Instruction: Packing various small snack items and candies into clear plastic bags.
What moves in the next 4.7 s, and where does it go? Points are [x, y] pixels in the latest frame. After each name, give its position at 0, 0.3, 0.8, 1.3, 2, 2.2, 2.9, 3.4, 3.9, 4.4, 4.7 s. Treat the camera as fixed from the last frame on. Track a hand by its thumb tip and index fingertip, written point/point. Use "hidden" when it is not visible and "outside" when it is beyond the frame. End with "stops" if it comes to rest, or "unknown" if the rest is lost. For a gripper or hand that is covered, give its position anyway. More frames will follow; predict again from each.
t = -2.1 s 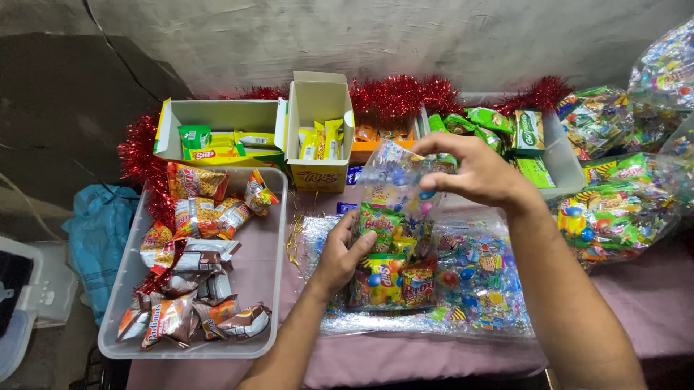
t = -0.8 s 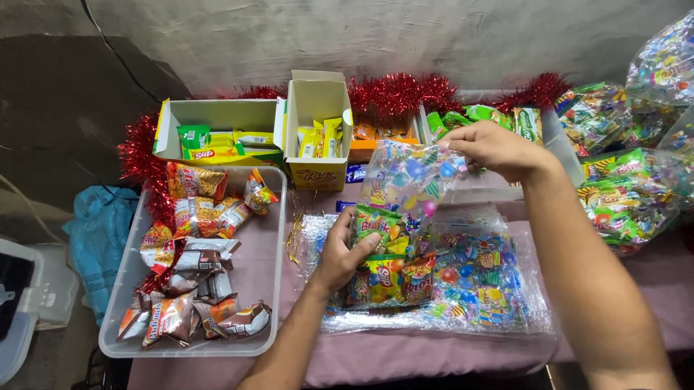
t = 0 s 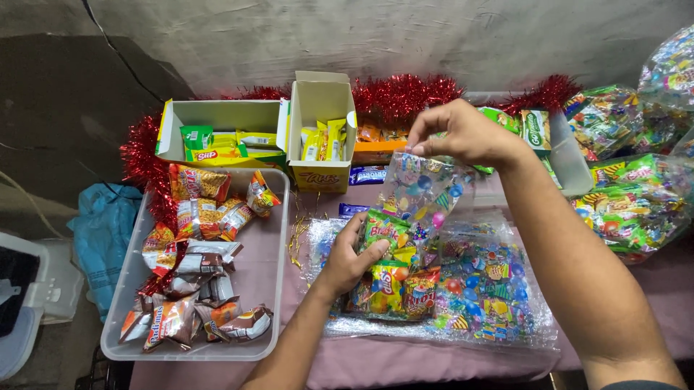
right hand: [414, 155]/[407, 148] [416, 146]/[377, 132] [421, 142]/[381, 140] [402, 173]/[410, 149] [421, 131]/[425, 146] [462, 134]/[443, 127] [471, 144]/[457, 160] [469, 160]/[450, 151] [451, 152]/[452, 137] [433, 148]/[425, 144] [450, 120]/[408, 118]

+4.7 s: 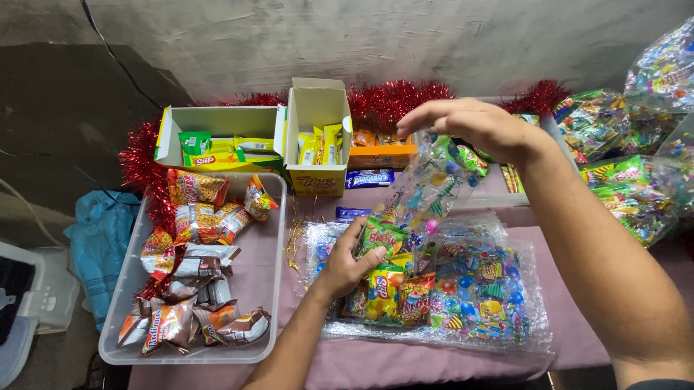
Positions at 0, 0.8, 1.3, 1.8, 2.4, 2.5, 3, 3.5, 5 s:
left hand: [381, 247]/[382, 226] [378, 248]/[380, 224] [371, 242]/[371, 219] [371, 238]/[372, 217] [372, 241]/[367, 210] [371, 242]/[366, 205] [375, 240]/[372, 217] [378, 243]/[372, 217] [389, 254]/[374, 223]
right hand: [440, 124]/[399, 123] [436, 141]/[421, 141] [468, 142]/[444, 141] [467, 146]/[469, 148] [507, 124]/[522, 110] [482, 171]/[499, 151] [467, 150]/[462, 162] [451, 155]/[453, 136] [415, 137]/[422, 131]

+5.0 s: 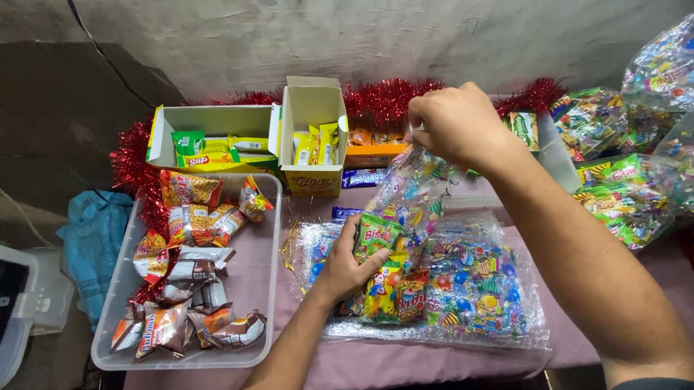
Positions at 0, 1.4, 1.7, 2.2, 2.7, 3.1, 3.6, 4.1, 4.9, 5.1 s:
left hand: [387, 253]/[372, 222] [387, 254]/[372, 220] [384, 251]/[368, 221] [379, 246]/[368, 218] stops
right hand: [413, 135]/[420, 128] [432, 107]/[424, 89] [436, 89]/[432, 84] [474, 128]/[474, 129] [473, 120]/[469, 120] [479, 147]/[477, 122] [484, 137]/[480, 114] [491, 111]/[486, 109] [485, 116]/[489, 125] [492, 97]/[485, 115]

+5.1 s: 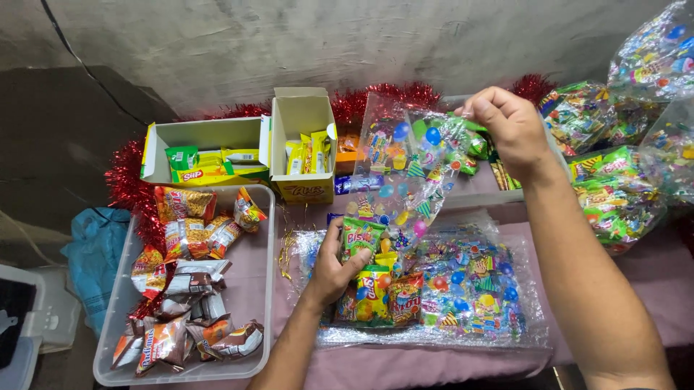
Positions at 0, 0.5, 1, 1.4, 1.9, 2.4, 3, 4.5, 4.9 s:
clear balloon-print bag filled with snacks: [389, 236] [388, 236] [388, 235] [395, 238] [380, 239] [384, 241] [383, 249] [392, 249] [387, 245]
left hand: [369, 250]/[360, 221] [370, 253]/[361, 221] [365, 249]/[359, 220] [364, 251]/[370, 228] [349, 248]/[355, 226] [351, 242]/[353, 230] [342, 246]/[344, 231] [438, 313]/[443, 274] [433, 295]/[440, 265]
right hand: [473, 99]/[468, 117] [461, 114]/[472, 120] [463, 121]/[464, 103] [476, 109]/[489, 99] [414, 223]/[412, 229] [427, 230]/[422, 237] [440, 232]/[431, 236] [442, 183]/[437, 200] [439, 185]/[439, 182]

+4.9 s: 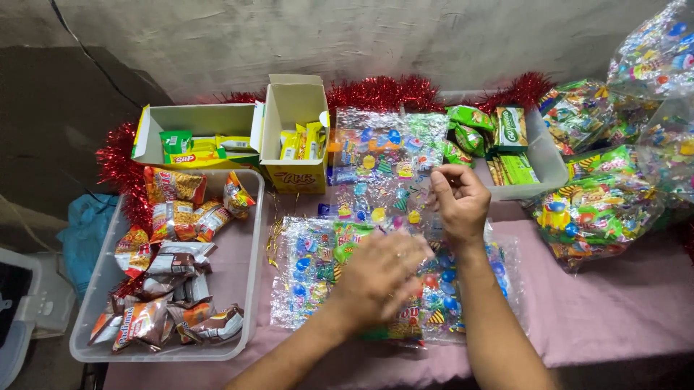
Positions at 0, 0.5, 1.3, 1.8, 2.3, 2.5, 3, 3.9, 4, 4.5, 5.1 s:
left hand: [422, 283]/[430, 252] [338, 199]/[337, 187] [365, 222]/[354, 202] [346, 211]/[349, 207] [333, 198]/[338, 192] [329, 196]/[335, 192] [343, 201]/[340, 189] [354, 213]/[339, 191] [354, 213]/[338, 191] [360, 216]/[344, 192] [364, 215]/[345, 198]
right hand: [434, 174]/[435, 171] [432, 176]/[431, 177] [403, 201]/[408, 209] [413, 192]/[414, 205] [420, 190]/[414, 198] [420, 186]/[414, 199] [416, 196]/[407, 204] [412, 197]/[403, 202] [416, 203]/[406, 206] [390, 201]/[392, 210] [392, 204]/[381, 211]

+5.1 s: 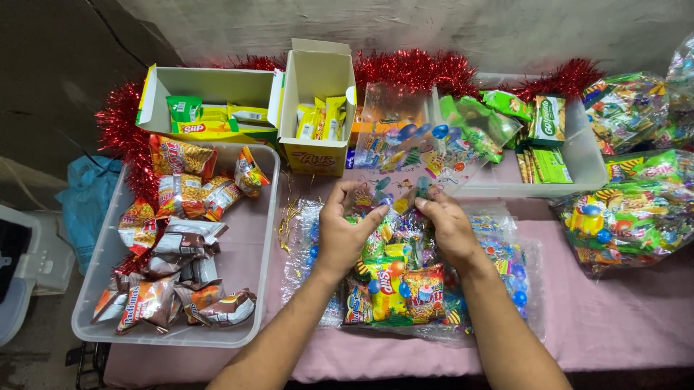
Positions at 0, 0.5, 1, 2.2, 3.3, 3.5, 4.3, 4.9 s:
clear balloon-print bag filled with snacks: [398, 234] [398, 236] [399, 242] [399, 253] [399, 255] [399, 255] [391, 259] [396, 256]
left hand: [385, 208]/[366, 187] [389, 210]/[367, 188] [392, 213]/[373, 196] [380, 208]/[383, 211] [383, 206]/[384, 205] [380, 208]/[381, 209] [394, 204]/[382, 218] [408, 222]/[396, 218]
right hand: [415, 197]/[402, 202] [395, 203]/[386, 208] [394, 207]/[385, 216] [391, 214]/[382, 218] [378, 219]/[377, 218] [380, 222]/[378, 220] [371, 220]/[370, 230] [365, 184]/[369, 196]

